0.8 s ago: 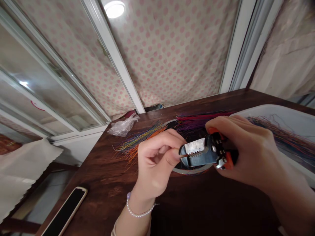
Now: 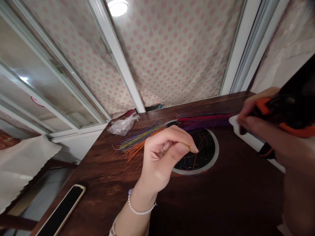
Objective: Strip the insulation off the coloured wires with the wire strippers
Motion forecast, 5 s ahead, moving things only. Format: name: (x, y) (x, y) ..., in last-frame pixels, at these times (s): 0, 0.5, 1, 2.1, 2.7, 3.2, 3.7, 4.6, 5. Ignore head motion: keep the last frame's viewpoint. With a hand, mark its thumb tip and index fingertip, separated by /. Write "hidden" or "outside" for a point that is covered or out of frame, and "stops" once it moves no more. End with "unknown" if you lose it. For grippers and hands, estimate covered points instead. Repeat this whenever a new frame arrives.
black and orange wire strippers: (288, 108) (248, 124) (249, 124) (232, 125) (227, 130) (228, 133) (252, 121) (240, 130) (232, 128)
single orange wire: (192, 148) (219, 158) (213, 158) (187, 187) (177, 193) (190, 187) (188, 190) (167, 193) (169, 183)
left hand: (193, 148)/(199, 158) (217, 158)/(221, 168) (205, 159)/(215, 164) (187, 136)/(194, 144) (189, 136)/(194, 139) (191, 137)/(197, 139) (195, 138)/(200, 142) (192, 140)/(197, 148) (180, 129)/(183, 136)
right hand: (240, 116)/(242, 118) (211, 154)/(209, 144) (213, 143)/(211, 134) (202, 142)/(204, 141) (196, 141)/(201, 143) (199, 142)/(203, 142) (212, 130)/(216, 131) (209, 137)/(213, 136) (212, 133)/(213, 129)

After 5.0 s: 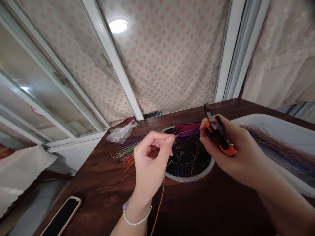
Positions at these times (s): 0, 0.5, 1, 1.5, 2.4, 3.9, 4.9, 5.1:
black and orange wire strippers: (218, 134) (199, 143) (199, 147) (199, 147) (200, 148) (221, 167) (217, 151) (209, 137)
single orange wire: (163, 187) (162, 192) (166, 194) (165, 194) (162, 204) (231, 213) (191, 174) (187, 173)
left hand: (173, 137)/(176, 143) (174, 136)/(177, 143) (174, 140)/(177, 146) (173, 142)/(176, 149) (173, 142)/(176, 156) (203, 189)/(212, 199) outside outside
right hand: (202, 139)/(203, 136) (205, 146)/(196, 135) (206, 150)/(196, 140) (206, 150)/(196, 141) (206, 151)/(196, 143) (206, 144)/(204, 152) (203, 134)/(205, 140) (201, 136)/(203, 133)

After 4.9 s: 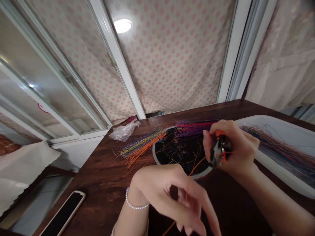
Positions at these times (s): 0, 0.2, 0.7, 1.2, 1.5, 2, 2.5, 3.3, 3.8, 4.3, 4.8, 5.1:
black and orange wire strippers: (220, 149) (212, 135) (202, 139) (194, 143) (195, 144) (236, 114) (195, 148) (196, 157) (197, 158) (196, 157) (199, 156) (197, 147)
single orange wire: (193, 170) (190, 170) (158, 191) (170, 147) (169, 148) (172, 139) (170, 136) (168, 161) (169, 162) (169, 162) (170, 162) (167, 157)
left hand: (203, 229)/(203, 234) outside (119, 137)/(142, 106) (176, 144)/(181, 157) (175, 145)/(175, 162) (170, 143)/(170, 162) (167, 146)/(179, 158) (173, 156)/(171, 178) (174, 157)/(180, 173) (174, 159)/(173, 180) (173, 156)/(179, 171) (174, 146)/(170, 166)
right hand: (206, 133)/(208, 138) (204, 134)/(206, 132) (200, 141)/(199, 136) (201, 145)/(194, 138) (199, 148)/(191, 139) (217, 122)/(224, 123) (197, 155)/(190, 148) (206, 161)/(193, 150) (207, 162)/(195, 152) (207, 161)/(195, 152) (208, 161)/(195, 149) (204, 147)/(197, 138)

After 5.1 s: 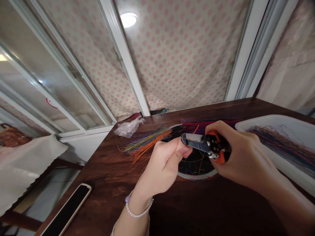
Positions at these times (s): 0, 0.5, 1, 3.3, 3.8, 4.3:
black and orange wire strippers: (210, 146) (218, 132) (193, 156) (180, 188) stops
single orange wire: (178, 155) (182, 136) (175, 135) hidden hidden (195, 227)
left hand: (186, 144)/(181, 165) (184, 138)/(183, 158) (176, 139)/(186, 158) unknown
right hand: (216, 146)/(210, 136) (209, 138)/(211, 136) (196, 160)/(192, 155) unknown

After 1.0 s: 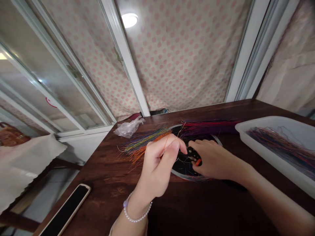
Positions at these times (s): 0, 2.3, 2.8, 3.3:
black and orange wire strippers: (193, 157) (181, 190) stops
single orange wire: (176, 136) hidden hidden (197, 229)

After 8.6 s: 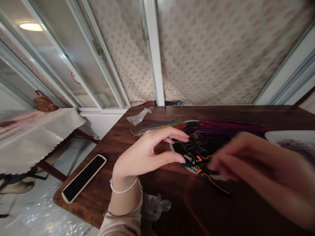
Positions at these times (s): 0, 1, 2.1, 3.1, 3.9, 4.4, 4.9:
single orange wire: (190, 203) (115, 150) (169, 170) (176, 164) (172, 153) (181, 172) (174, 182)
clear plastic glove: (139, 117) (140, 111) (213, 160) (206, 137) (206, 123) (211, 165) outside
left hand: (187, 157)/(189, 145) (89, 113)/(95, 121) (209, 161)/(208, 160) (202, 136)/(195, 140) (191, 124)/(184, 129) (215, 147)/(215, 151) (212, 154)/(214, 161)
right hand: (218, 161)/(219, 168) (133, 114)/(135, 110) (228, 127)/(233, 126) (227, 130)/(228, 134) (251, 121)/(265, 123) (226, 152)/(225, 131) outside/(292, 202)

